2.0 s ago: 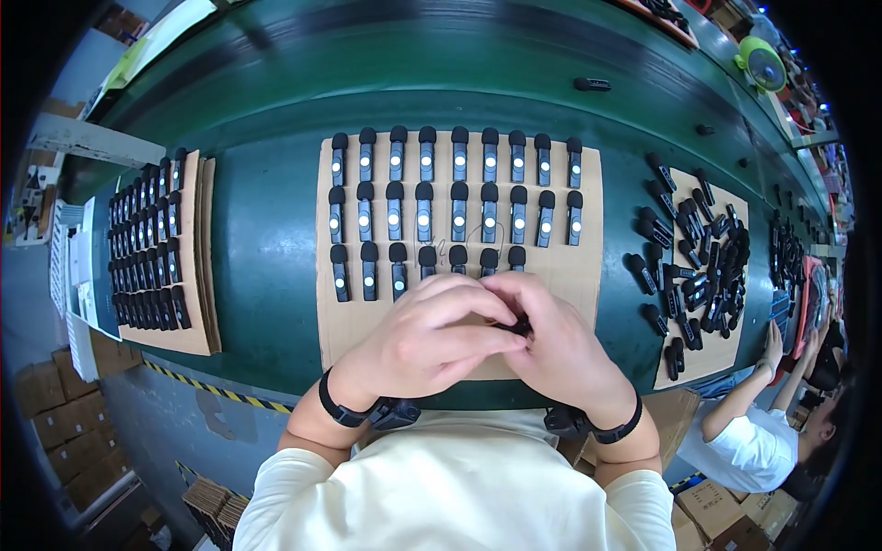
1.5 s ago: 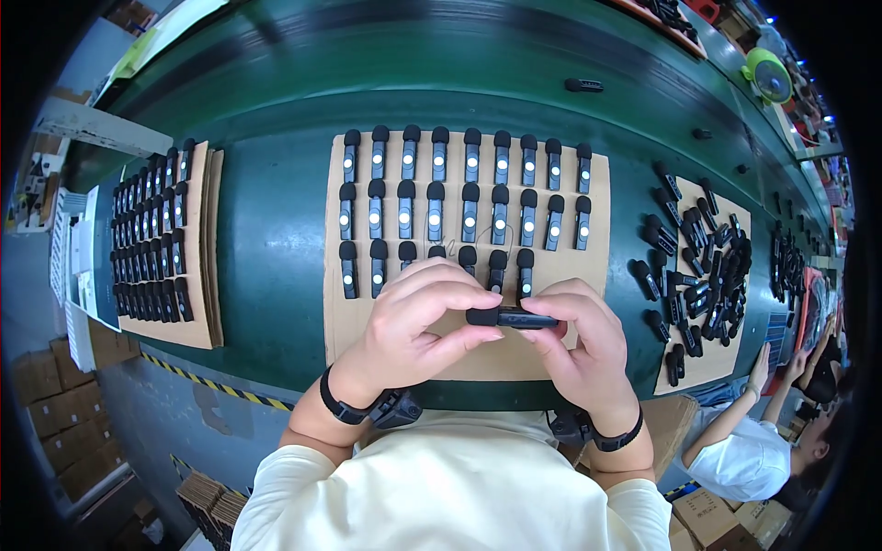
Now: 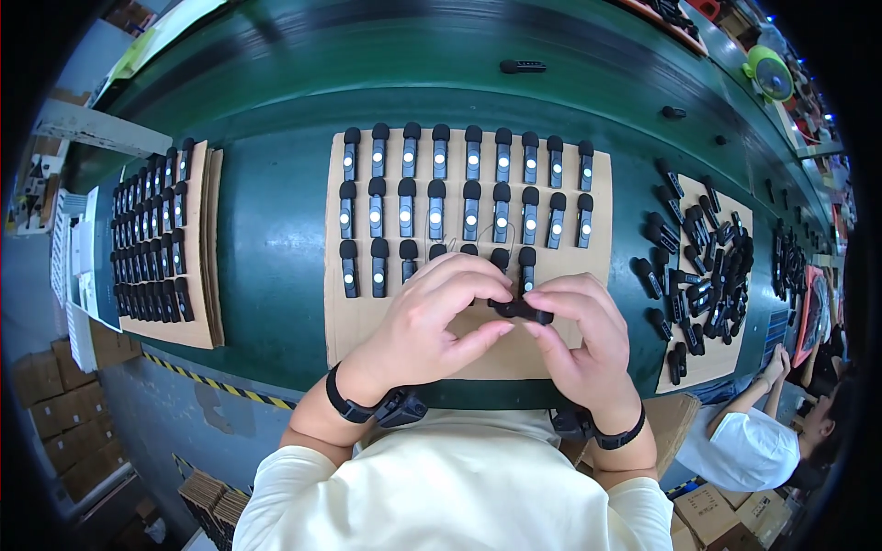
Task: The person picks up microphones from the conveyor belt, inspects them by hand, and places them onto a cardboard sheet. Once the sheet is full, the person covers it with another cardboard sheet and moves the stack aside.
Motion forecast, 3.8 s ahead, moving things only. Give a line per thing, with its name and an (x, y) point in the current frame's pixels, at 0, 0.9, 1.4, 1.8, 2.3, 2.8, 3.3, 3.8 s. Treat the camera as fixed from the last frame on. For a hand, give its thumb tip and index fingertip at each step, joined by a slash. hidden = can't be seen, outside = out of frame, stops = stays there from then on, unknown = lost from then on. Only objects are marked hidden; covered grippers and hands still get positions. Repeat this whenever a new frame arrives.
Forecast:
black clip-on microphone: (521, 310) (551, 274) (543, 276) stops
black clip-on microphone: (524, 66) (524, 66) (524, 66) (524, 66) (415, 62) (403, 83) (531, 271) (530, 293)
black clip-on microphone: (674, 112) (674, 112) (674, 112) (674, 112) (590, 63) (657, 65) (666, 322) (628, 322)
left hand: (502, 325)/(504, 297) (499, 320)/(502, 299) (430, 319)/(425, 300) (301, 101)/(296, 94) (394, 66)/(388, 59) (377, 92)/(377, 97) (498, 295)/(506, 268) (514, 314)/(520, 275)
right hand: (531, 323)/(536, 299) (553, 313)/(554, 298) (628, 267)/(633, 241) (652, 130)/(648, 107) (625, 98)/(613, 80) (672, 122)/(666, 101) (557, 292)/(556, 245) (546, 314)/(557, 278)

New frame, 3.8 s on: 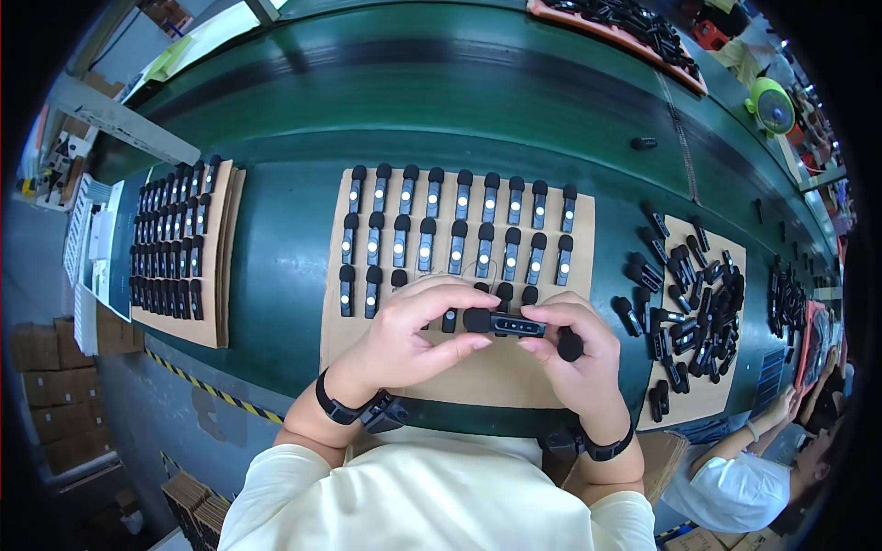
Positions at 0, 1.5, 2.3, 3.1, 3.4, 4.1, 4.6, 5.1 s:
black clip-on microphone: (504, 324) (546, 336) (555, 312) stops
black clip-on microphone: (569, 344) (564, 370) (561, 355) (502, 344) (500, 339) (499, 340) (495, 346) (494, 351)
left hand: (485, 341)/(491, 305) (496, 354)/(503, 327) (494, 352)/(501, 329) (490, 363)/(498, 328) (492, 357)/(499, 327) (492, 355)/(500, 324) (493, 358)/(503, 333) (481, 354)/(498, 336)
right hand: (516, 343)/(526, 310) (553, 355)/(557, 332) (561, 347)/(566, 330) (509, 364)/(516, 333) (511, 358)/(523, 326) (510, 356)/(521, 333) (501, 369)/(510, 336) (519, 361)/(517, 340)

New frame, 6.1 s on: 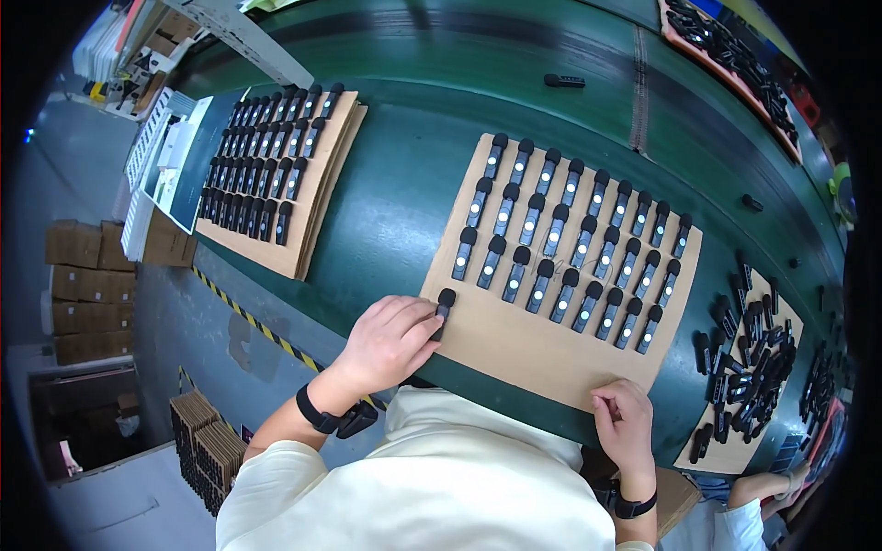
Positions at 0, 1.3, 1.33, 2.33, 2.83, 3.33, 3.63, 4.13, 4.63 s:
black clip-on microphone: (564, 80) (564, 80) (533, 41) (570, 344) (563, 379) (560, 373) (569, 378) (475, 337) (472, 323)
black clip-on microphone: (751, 202) (751, 202) (732, 168) (664, 389) (626, 415) (622, 411) (620, 413) (615, 387) (610, 374)
left hand: (428, 338)/(439, 318) (496, 81)/(495, 64) (497, 80)/(495, 63) (525, 345)/(538, 314) (540, 387)/(556, 360) (547, 388)/(566, 359) (551, 383)/(573, 360) (455, 351)/(473, 335) (451, 347)/(466, 332)
right hand: (599, 398)/(600, 397) (740, 202)/(738, 184) (738, 198)/(736, 180) (614, 375)/(628, 347) (565, 397)/(587, 368) (565, 393)/(582, 367) (570, 387)/(581, 368) (596, 385)/(608, 367) (596, 382)/(606, 362)

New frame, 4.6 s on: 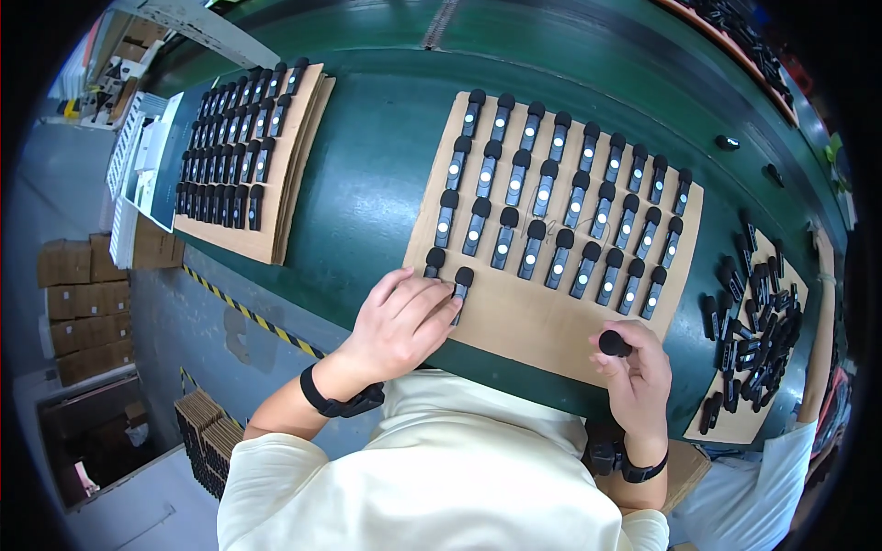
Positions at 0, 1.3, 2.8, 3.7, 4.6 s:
black clip-on microphone: (459, 295) hidden (466, 278) stops
black clip-on microphone: (615, 344) (566, 346) (491, 306) (497, 283) (497, 283)
black clip-on microphone: (726, 142) (726, 142) (726, 142) (726, 142) (564, 58)
black clip-on microphone: (773, 175) (773, 175) (773, 175) (773, 175) (670, 82)
left hand: (441, 322)/(455, 304) (540, 356)/(556, 322) (418, 293)/(413, 276) (411, 206)/(407, 182) (547, 56)/(536, 48)
right hand: (599, 352)/(608, 330) (562, 355)/(581, 330) (502, 334)/(500, 321) (557, 340)/(556, 315) (678, 98)/(671, 82)

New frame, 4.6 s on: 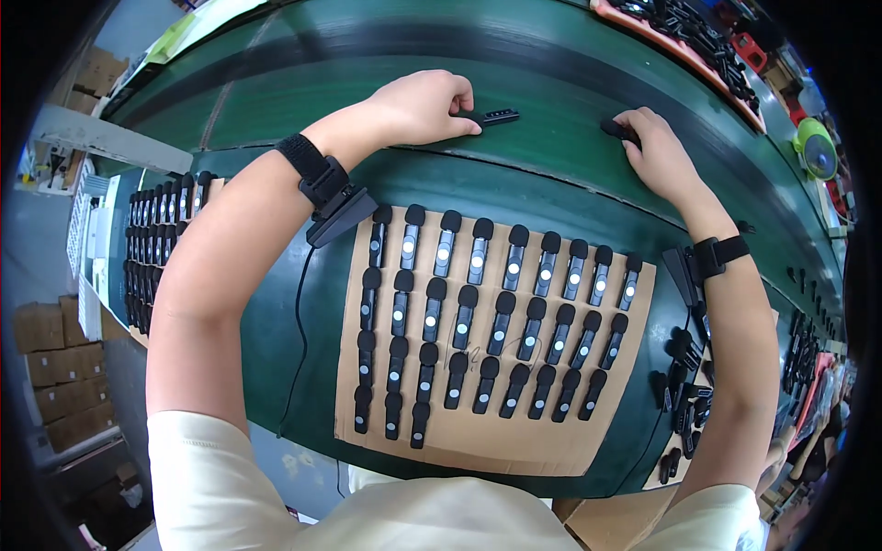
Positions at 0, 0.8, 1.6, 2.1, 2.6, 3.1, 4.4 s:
black clip-on microphone: (492, 118) (468, 467) (481, 481) (476, 474) (450, 461) (448, 419) hidden
black clip-on microphone: (622, 132) (570, 536) (539, 545) (532, 544) (541, 494) (539, 456) (499, 485)
left hand: (472, 120)/(459, 110) (425, 456)/(433, 444) (470, 495)/(475, 484) (476, 492)/(489, 476) (435, 466)/(451, 459) (431, 437)/(444, 434) (476, 487)/(484, 473)
right hand: (630, 141)/(622, 123) (538, 480)/(550, 457) (494, 497)/(506, 484) (493, 492)/(500, 494) (524, 466)/(522, 461) (537, 450)/(533, 424) (500, 483)/(506, 452)

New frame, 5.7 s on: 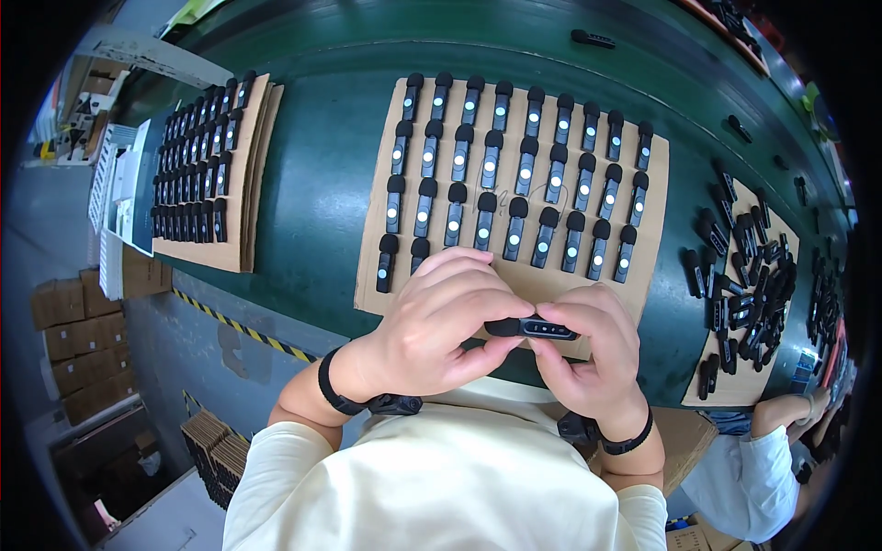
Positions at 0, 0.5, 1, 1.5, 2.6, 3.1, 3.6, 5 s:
black clip-on microphone: (531, 328) (532, 332) (516, 296) (503, 291) (506, 280) (506, 280) (506, 280) hidden
black clip-on microphone: (593, 39) (593, 39) (593, 39) (593, 39) (473, 19) (460, 32) (534, 316) (538, 335)
black clip-on microphone: (739, 128) (739, 128) (739, 128) (739, 128) (671, 79) (697, 119) (672, 375) (633, 383)
left hand: (514, 337)/(524, 307) (516, 337)/(519, 312) (443, 296)/(438, 277) (380, 246)/(372, 231) (451, 21)/(446, 11) (440, 51)/(428, 43) (491, 326)/(505, 297) (523, 341)/(535, 313)
right hand: (534, 335)/(547, 310) (531, 346)/(545, 319) (518, 330)/(523, 319) (505, 332)/(501, 320) (679, 91)/(677, 74) (696, 131)/(690, 115) (563, 348)/(582, 302) (547, 351)/(550, 323)

